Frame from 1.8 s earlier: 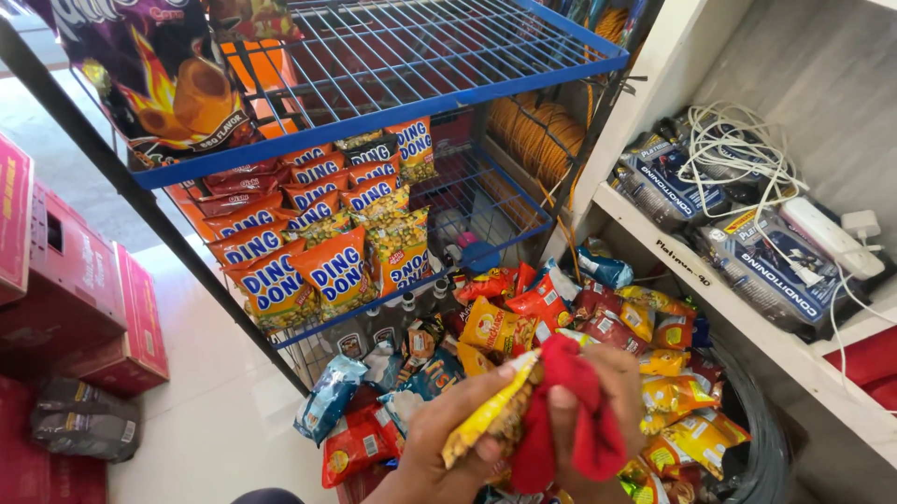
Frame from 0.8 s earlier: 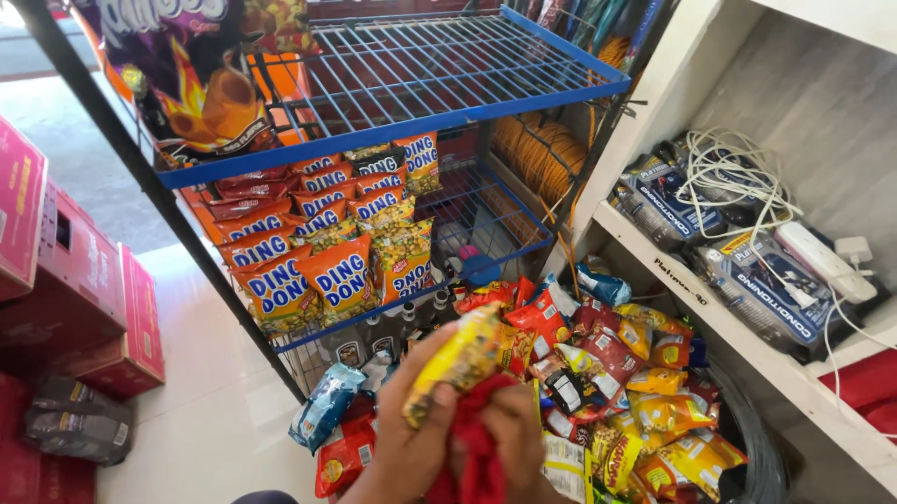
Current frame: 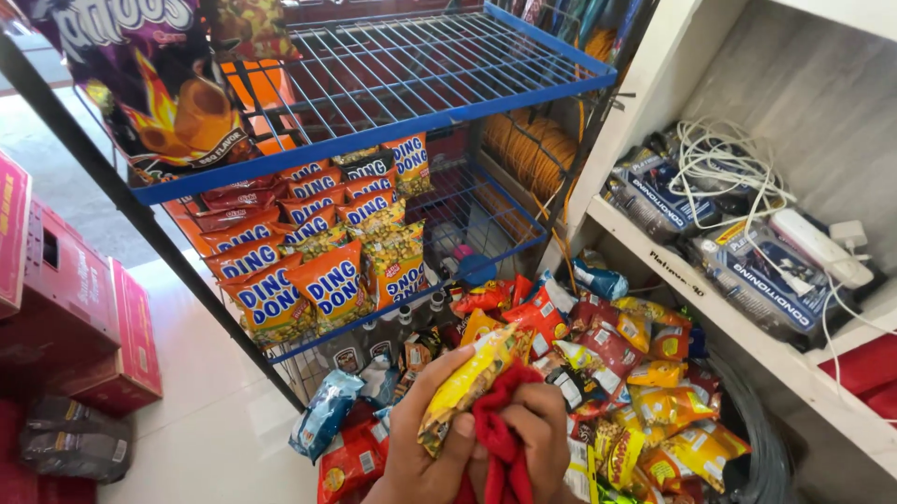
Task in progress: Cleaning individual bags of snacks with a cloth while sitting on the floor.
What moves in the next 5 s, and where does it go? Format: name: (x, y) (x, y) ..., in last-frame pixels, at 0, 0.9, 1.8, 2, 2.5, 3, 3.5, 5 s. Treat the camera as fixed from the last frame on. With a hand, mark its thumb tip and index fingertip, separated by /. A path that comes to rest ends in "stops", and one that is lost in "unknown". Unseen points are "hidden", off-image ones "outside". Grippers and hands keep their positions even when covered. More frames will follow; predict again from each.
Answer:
red cloth: (499, 431) (542, 395) (479, 389) (468, 389) (553, 398) (559, 406) (552, 457) (594, 377)
orange-yellow Ding Dong snack bag: (472, 382) (482, 390) (460, 397) (380, 401) (494, 399) (482, 403) (510, 392) (405, 164)
left hand: (469, 413)/(463, 353) (499, 421)/(483, 360) (460, 429)/(454, 363) (382, 431)/(390, 351) (475, 460)/(421, 354) (473, 441)/(469, 365) (482, 411)/(460, 355) (438, 195)/(434, 179)
right hand: (476, 425)/(505, 409) (491, 380)/(506, 356) unknown

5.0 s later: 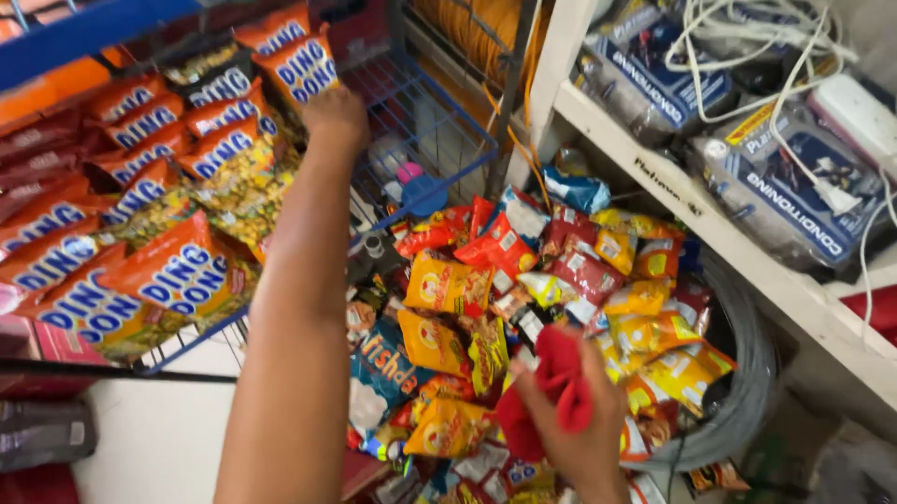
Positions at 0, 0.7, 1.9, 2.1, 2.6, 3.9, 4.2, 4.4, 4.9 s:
red cloth: (549, 392) (751, 377) (731, 384) (772, 399) outside (403, 471) (370, 483) (401, 439) (443, 453)
orange-yellow Ding Dong snack bag: (532, 475) (532, 475) (532, 475) (532, 475) (432, 319) (395, 339) (371, 326) (371, 327) (412, 366)
left hand: (362, 120)/(355, 97) (527, 413)/(520, 397) outside outside (395, 487)/(365, 356) outside/(241, 446) (195, 491)/(211, 400) (221, 463)/(212, 385) (207, 485)/(241, 389)
right hand: (516, 375)/(554, 338) (826, 394)/(809, 346) (703, 381)/(734, 375) (746, 394)/(762, 389) outside/(484, 487) (436, 472)/(434, 446) (408, 494)/(386, 471) (447, 463)/(429, 449) unknown

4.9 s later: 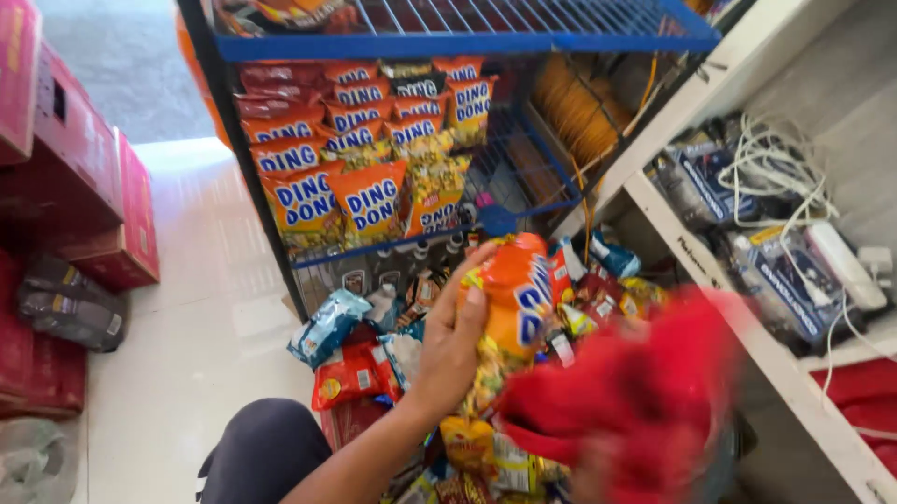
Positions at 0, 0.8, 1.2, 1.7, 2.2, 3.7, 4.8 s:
red cloth: (536, 364) (685, 352) (545, 402) (644, 355) (519, 415) (625, 375) (492, 405)
orange-yellow Ding Dong snack bag: (505, 315) (529, 364) (504, 352) (544, 450) (509, 346) (524, 415) (412, 346)
left hand: (473, 289)/(485, 251) (531, 358)/(555, 333) (476, 330)/(498, 290) (563, 434)/(594, 404) (472, 340)/(497, 302) (518, 394)/(550, 373) (408, 341)/(424, 323)

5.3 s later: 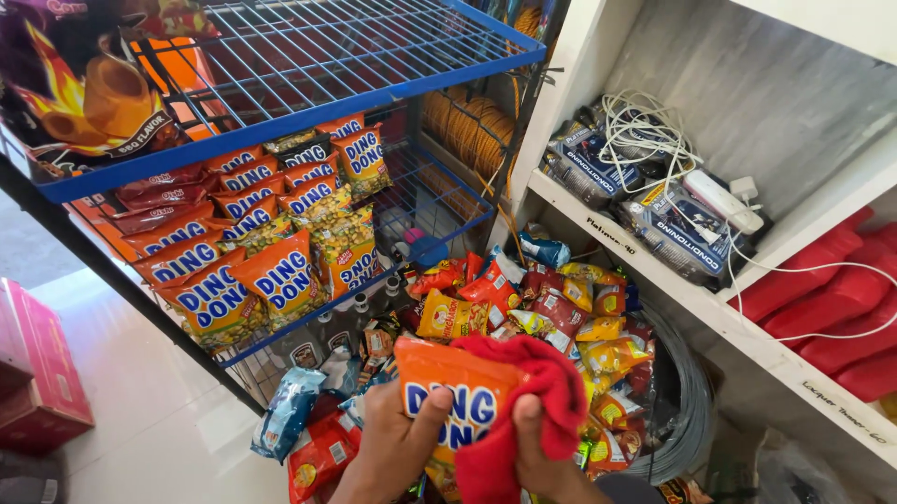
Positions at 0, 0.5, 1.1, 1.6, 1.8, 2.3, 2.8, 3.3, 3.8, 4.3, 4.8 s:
red cloth: (530, 406) (557, 457) (541, 420) (536, 409) (485, 444) (488, 416) (508, 385) (505, 408) (472, 405) (597, 352) (446, 414)
orange-yellow Ding Dong snack bag: (454, 409) (465, 441) (456, 434) (474, 382) (442, 368) (440, 375) (455, 387) (430, 384) (403, 375) (464, 421) (360, 381)
left hand: (443, 386)/(449, 385) (469, 399)/(466, 420) (428, 394)/(431, 359) (490, 436)/(462, 344) (452, 388)/(438, 338) (433, 396)/(433, 340) (459, 409)/(459, 347) (446, 398)/(430, 353) (385, 372)/(392, 354) (453, 398)/(460, 399) (359, 380)/(367, 359)
right hand: (524, 407)/(511, 356) (546, 476)/(529, 422) (614, 401)/(519, 354) (526, 468)/(484, 420) (502, 432)/(472, 403) (478, 399)/(493, 351) (515, 365)/(488, 336) (485, 406)/(526, 363) (442, 408)/(458, 356) (640, 352)/(570, 335) (428, 419)/(447, 354)

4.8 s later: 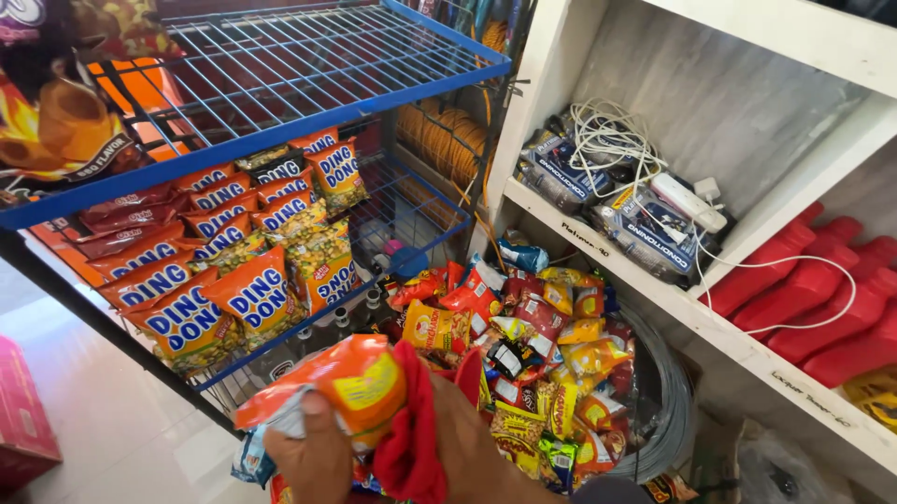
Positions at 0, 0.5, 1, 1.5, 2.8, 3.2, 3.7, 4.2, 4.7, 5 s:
red cloth: (418, 423) (467, 410) (504, 406) (526, 375) (480, 406) (487, 401) (393, 443) (497, 400) (387, 441) (442, 422)
orange-yellow Ding Dong snack bag: (332, 395) (407, 398) (424, 418) (412, 395) (414, 426) (427, 379) (347, 377) (458, 449) (347, 374) (399, 396)
left hand: (331, 394)/(339, 372) (400, 400)/(412, 392) (435, 419)/(435, 400) (412, 393)/(414, 364) (381, 391)/(370, 371) (433, 418)/(408, 355) (316, 399)/(329, 368) (463, 439)/(466, 394) (364, 372)/(372, 346) (395, 397)/(399, 363)
right hand: (400, 429)/(416, 363) (428, 420)/(444, 344) (484, 397)/(498, 354) (508, 364)/(510, 347) (491, 408)/(450, 388) (488, 401)/(466, 367) (403, 461)/(384, 422) (490, 388)/(467, 364) (397, 450)/(381, 420) (448, 396)/(439, 359)

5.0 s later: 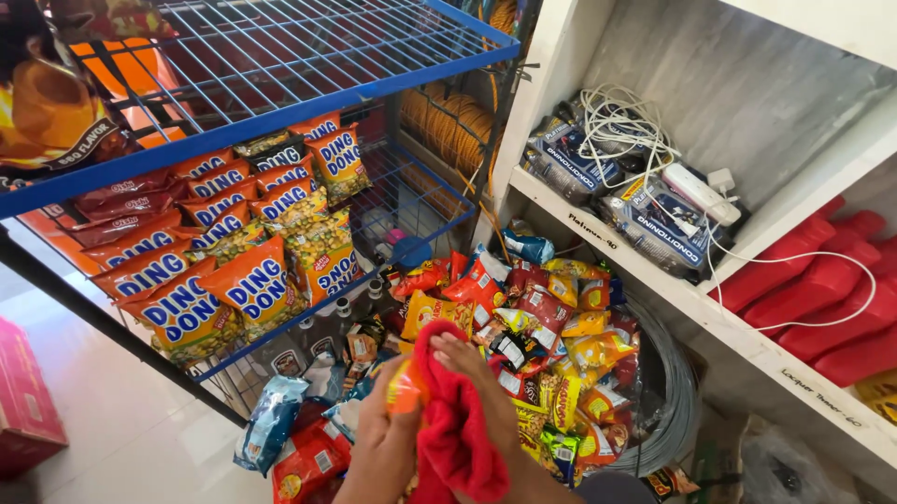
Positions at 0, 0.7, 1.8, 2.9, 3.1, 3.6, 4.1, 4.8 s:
red cloth: (451, 417) (439, 415) (447, 401) (394, 421) (412, 404) (486, 369) (506, 386) (499, 379)
orange-yellow Ding Dong snack bag: (408, 389) (397, 373) (396, 373) (383, 346) (385, 341) (435, 400) (435, 398) (430, 408)
left hand: (403, 391)/(408, 356) (398, 380)/(401, 349) (411, 381)/(416, 349) (356, 368)/(372, 349) (366, 363)/(374, 334) (432, 399)/(428, 350) (450, 412)/(436, 371) (401, 378)/(412, 374)
right hand: (458, 391)/(449, 353) (447, 390)/(441, 354) (480, 381)/(473, 333) (404, 432)/(389, 402) (413, 458)/(401, 423) (488, 361)/(462, 339) (494, 361)/(498, 341) (519, 379)/(486, 353)

